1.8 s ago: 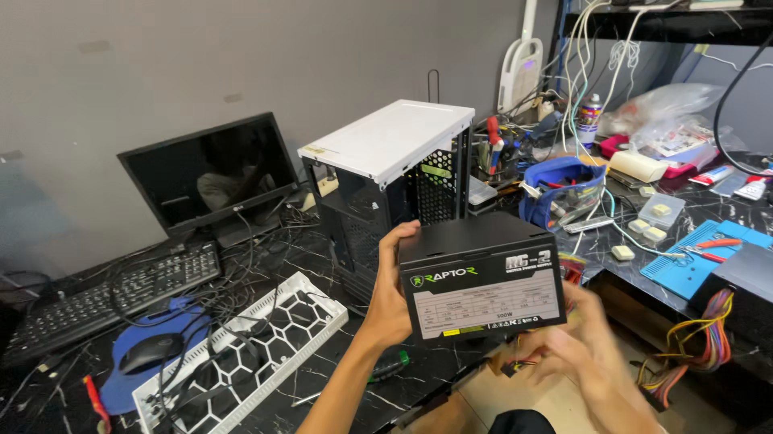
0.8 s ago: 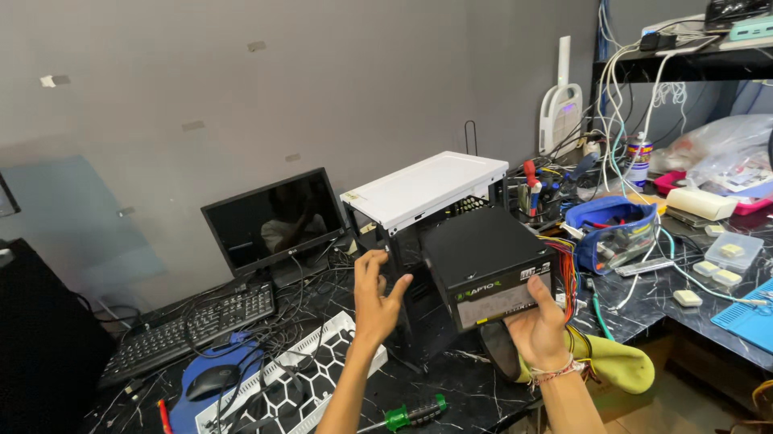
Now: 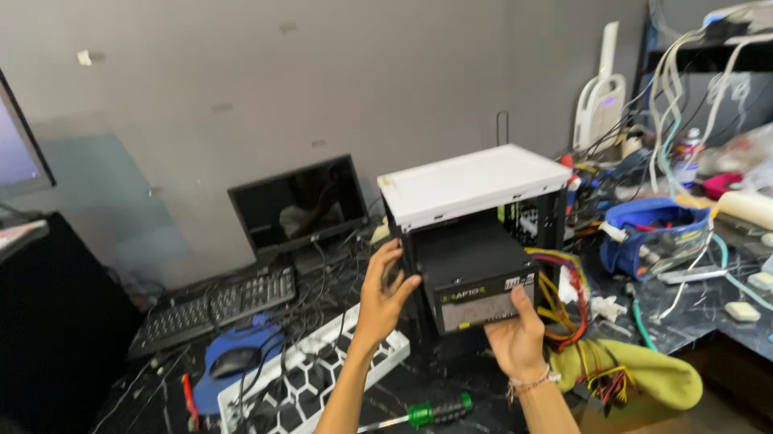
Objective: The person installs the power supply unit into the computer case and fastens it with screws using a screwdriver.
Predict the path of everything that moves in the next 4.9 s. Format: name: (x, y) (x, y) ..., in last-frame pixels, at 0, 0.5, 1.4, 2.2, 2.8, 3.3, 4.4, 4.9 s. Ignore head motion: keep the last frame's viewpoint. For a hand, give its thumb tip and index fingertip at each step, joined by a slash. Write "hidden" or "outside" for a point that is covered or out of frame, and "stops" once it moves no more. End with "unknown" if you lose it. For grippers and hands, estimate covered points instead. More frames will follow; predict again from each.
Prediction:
black power supply unit: (473, 271) (465, 261) (463, 240) (462, 242) (459, 238) (463, 237) (460, 232) (470, 237)
left hand: (416, 278)/(404, 254) (417, 279)/(405, 255) (410, 277)/(402, 250) (411, 278)/(402, 250) (420, 277)/(402, 252) (425, 274)/(405, 253) (417, 221)/(396, 231) (425, 229)/(400, 240)
right hand: (515, 288)/(496, 270) (502, 264)/(485, 250) (494, 231)/(470, 221) (490, 235)/(464, 226) (484, 228)/(468, 212) (488, 223)/(471, 208) (480, 221)/(474, 208) (493, 225)/(487, 208)

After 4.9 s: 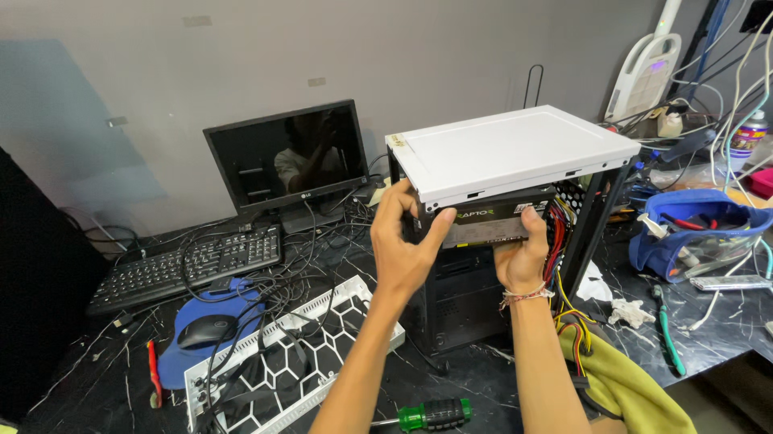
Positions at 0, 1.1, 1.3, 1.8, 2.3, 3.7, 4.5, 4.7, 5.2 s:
black power supply unit: (495, 219) (502, 215) (484, 217) (478, 217) (483, 218) (415, 199) stops
black computer case with white top: (505, 217) (505, 217) (505, 217) (505, 217) (505, 217) (448, 213) (412, 203) (409, 202) (396, 195)
left hand: (451, 214)/(415, 224) (457, 252)/(413, 180) (450, 250)/(410, 165) (460, 248)/(394, 178) (456, 252)/(402, 197) (393, 211)/(371, 191) (392, 235)/(358, 205) (392, 233)/(359, 206) (409, 247)/(407, 252)
right hand: (527, 208)/(520, 185) (548, 193)/(536, 173) (542, 184)/(526, 164) (536, 192)/(508, 172) (535, 202)/(507, 184) (428, 255)/(485, 212) (451, 231)/(474, 188) (450, 234)/(477, 193) (497, 241)/(487, 253)

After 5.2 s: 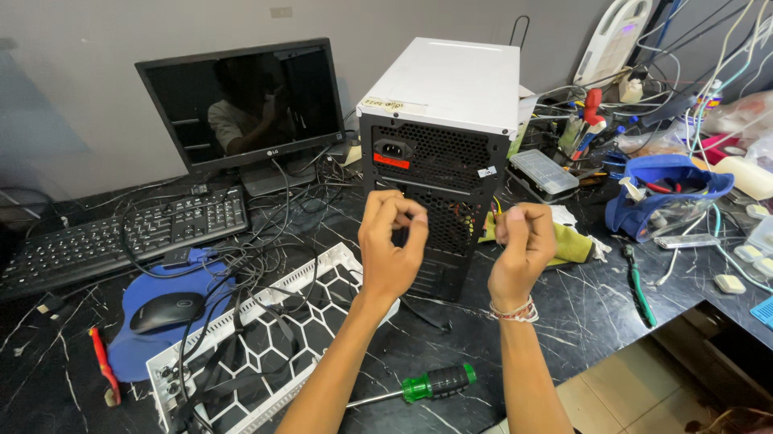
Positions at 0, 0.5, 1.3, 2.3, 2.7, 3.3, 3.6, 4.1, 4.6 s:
screwdriver with green and black handle: (415, 388) (415, 388) (430, 395) (527, 338) (529, 340) (521, 320) (529, 316) (575, 318) (550, 299)
small metal screw: hidden hidden hidden (483, 244) (481, 241) (476, 222) (481, 214) (536, 207) (521, 179)
left hand: (424, 214)/(422, 219) (441, 312)/(441, 309) (343, 386)/(359, 375) (478, 241)/(488, 242) (476, 241)/(485, 246) (469, 218)/(481, 220) (471, 205)/(500, 210) (556, 247)/(504, 187) (537, 200)/(514, 166)
right hand: (517, 206)/(505, 219) (472, 297)/(466, 312) (426, 403)/(418, 389) (536, 346)/(526, 320) (536, 350)/(528, 322) (523, 329)/(521, 304) (527, 328)/(527, 302) (585, 332)/(577, 301) (556, 328)/(556, 272)

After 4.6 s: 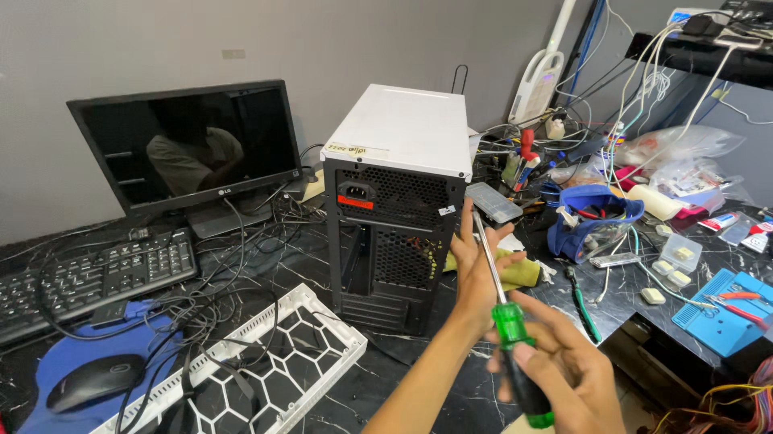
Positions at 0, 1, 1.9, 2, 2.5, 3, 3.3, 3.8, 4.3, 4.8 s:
screwdriver with green and black handle: (508, 321) (504, 290) (514, 294) (496, 301) (435, 309) (401, 297) (402, 295) (419, 286) (415, 269) (415, 266)
small metal screw: (475, 212) (496, 183) (507, 193) (493, 203) (437, 201) (406, 190) (421, 198) (448, 205) (446, 197) (448, 198)
left hand: (489, 230)/(466, 199) (493, 224)/(459, 194) (505, 273)/(532, 269) (493, 281)/(508, 294) (433, 280)/(449, 299) (399, 267)/(415, 289) (403, 272)/(412, 297) (422, 270)/(427, 296) (419, 263)/(423, 284) (420, 264)/(424, 286)
right hand: (517, 348)/(512, 296) (508, 313)/(504, 268) (510, 319)/(515, 274) (486, 327)/(500, 284) (479, 301)/(469, 293) (426, 232)/(460, 149) (423, 227)/(450, 151) (438, 230)/(457, 142) (438, 224)/(445, 164) (438, 228)/(453, 165)

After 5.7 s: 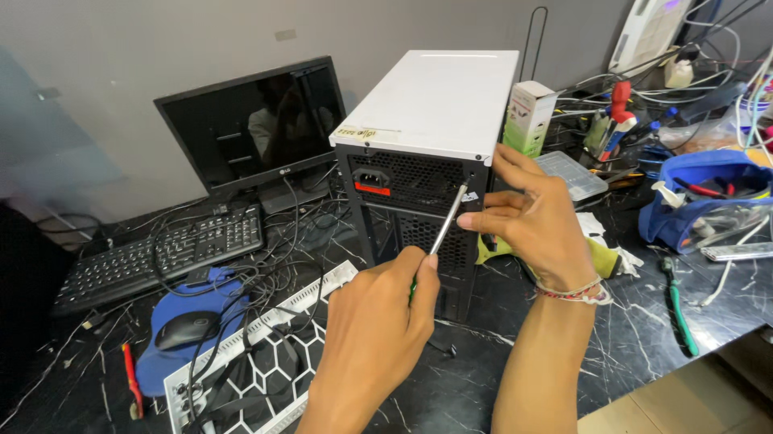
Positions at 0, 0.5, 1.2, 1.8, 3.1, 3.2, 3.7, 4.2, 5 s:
black power supply unit: (411, 180) (407, 181) (404, 188) (399, 191) (411, 184) stops
screwdriver with green and black handle: (423, 268) (433, 252) (437, 239) (438, 236) (412, 252) (414, 251) (415, 250) (436, 251) (435, 261)
small metal screw: (465, 184) (470, 183) (480, 177) (484, 169) (470, 174) (467, 175) (466, 175) (469, 177) (474, 178)
left hand: (429, 265)/(414, 295) (431, 261)/(418, 288) (421, 260)/(423, 275) (436, 316)/(436, 276) (436, 273)/(382, 292) (415, 279)/(384, 292) (413, 278)/(382, 301) (468, 282)/(402, 286) (434, 266)/(434, 303)
right hand: (457, 225)/(477, 146) (457, 226)/(477, 151) (454, 227)/(463, 167) (453, 225)/(512, 208) (458, 224)/(479, 158) (458, 224)/(481, 154) stops

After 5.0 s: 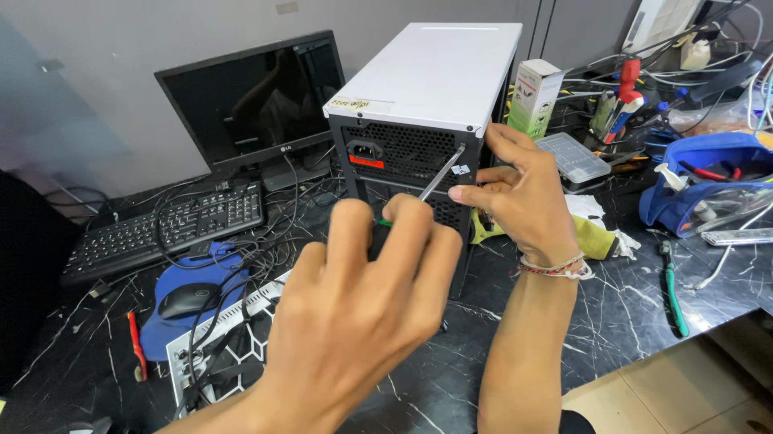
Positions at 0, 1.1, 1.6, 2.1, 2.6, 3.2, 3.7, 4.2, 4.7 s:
screwdriver with green and black handle: (405, 215) (406, 213) (405, 221) (412, 225) (425, 235) (411, 243) (424, 282) (403, 340) (357, 417)
left hand: (402, 219)/(404, 256) (396, 220)/(401, 245) (398, 249)/(387, 232) (417, 270)/(421, 238) (433, 349)/(427, 344) (411, 348)/(403, 350) (418, 398)/(425, 415) (380, 433)/(390, 429) (373, 426)/(359, 381)
right hand: (450, 194)/(473, 121) (448, 194)/(469, 127) (450, 195)/(469, 124) (450, 195)/(465, 124) (452, 195)/(469, 118) (453, 186)/(481, 114) (459, 184)/(487, 117) (427, 286)/(417, 306) (359, 370)/(353, 375)

